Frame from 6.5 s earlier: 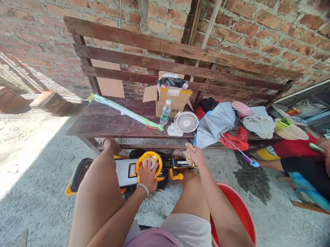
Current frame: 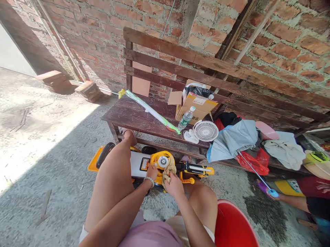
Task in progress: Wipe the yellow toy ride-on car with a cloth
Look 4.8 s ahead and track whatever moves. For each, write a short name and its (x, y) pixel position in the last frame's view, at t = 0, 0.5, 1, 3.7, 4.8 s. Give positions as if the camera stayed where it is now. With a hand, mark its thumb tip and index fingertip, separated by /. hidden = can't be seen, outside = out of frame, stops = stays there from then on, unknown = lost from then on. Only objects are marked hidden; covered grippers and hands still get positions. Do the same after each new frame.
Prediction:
beige cleaning cloth: (169, 172) (175, 163) (168, 174) (166, 185) (170, 160)
right hand: (168, 180)/(168, 172) (175, 168)/(175, 159) (166, 182)/(167, 171) (168, 192)/(167, 181) (170, 166)/(172, 158)

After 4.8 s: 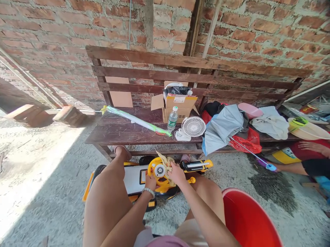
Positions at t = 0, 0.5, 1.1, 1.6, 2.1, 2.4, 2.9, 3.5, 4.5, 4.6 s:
beige cleaning cloth: (167, 165) (162, 181) (170, 178) (149, 164) (167, 160) (166, 189) (185, 163) (199, 166) (199, 168) (198, 169)
right hand: (169, 171)/(169, 162) (166, 193)/(162, 178) (173, 191)/(166, 181) (156, 173)/(147, 169) (169, 168)/(168, 160) (168, 196)/(165, 181) (191, 169)/(186, 158) (198, 178)/(195, 167) unknown

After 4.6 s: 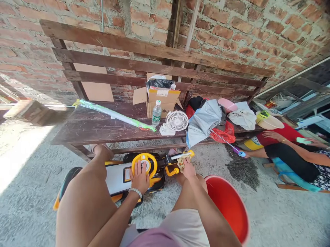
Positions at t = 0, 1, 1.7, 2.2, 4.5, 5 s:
beige cleaning cloth: (183, 162) (174, 170) (180, 165) (187, 166) (174, 160) (179, 160)
right hand: (184, 170)/(181, 159) (177, 176)/(173, 163) (181, 173)/(177, 160) (188, 168)/(188, 160) (173, 161)/(171, 154) unknown

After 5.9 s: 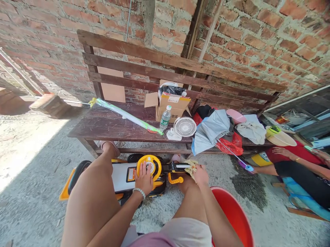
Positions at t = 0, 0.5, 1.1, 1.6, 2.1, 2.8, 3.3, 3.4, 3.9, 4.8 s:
beige cleaning cloth: (191, 167) (184, 169) (188, 170) (199, 167) (195, 169) (190, 172) (188, 171) (187, 171) (187, 175) (188, 176)
right hand: (194, 170)/(193, 165) (186, 171)/(183, 163) (186, 178)/(185, 169) (199, 169)/(200, 162) unknown

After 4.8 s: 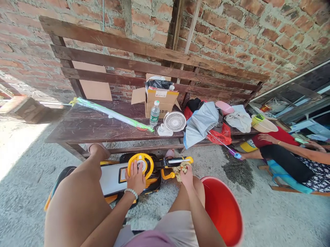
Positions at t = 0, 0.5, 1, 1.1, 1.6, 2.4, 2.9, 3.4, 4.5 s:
beige cleaning cloth: (181, 170) (176, 170) (173, 170) (173, 170) (170, 168) (170, 174) (184, 162) hidden (175, 161)
right hand: (181, 171)/(183, 168) (176, 178)/(174, 173) unknown

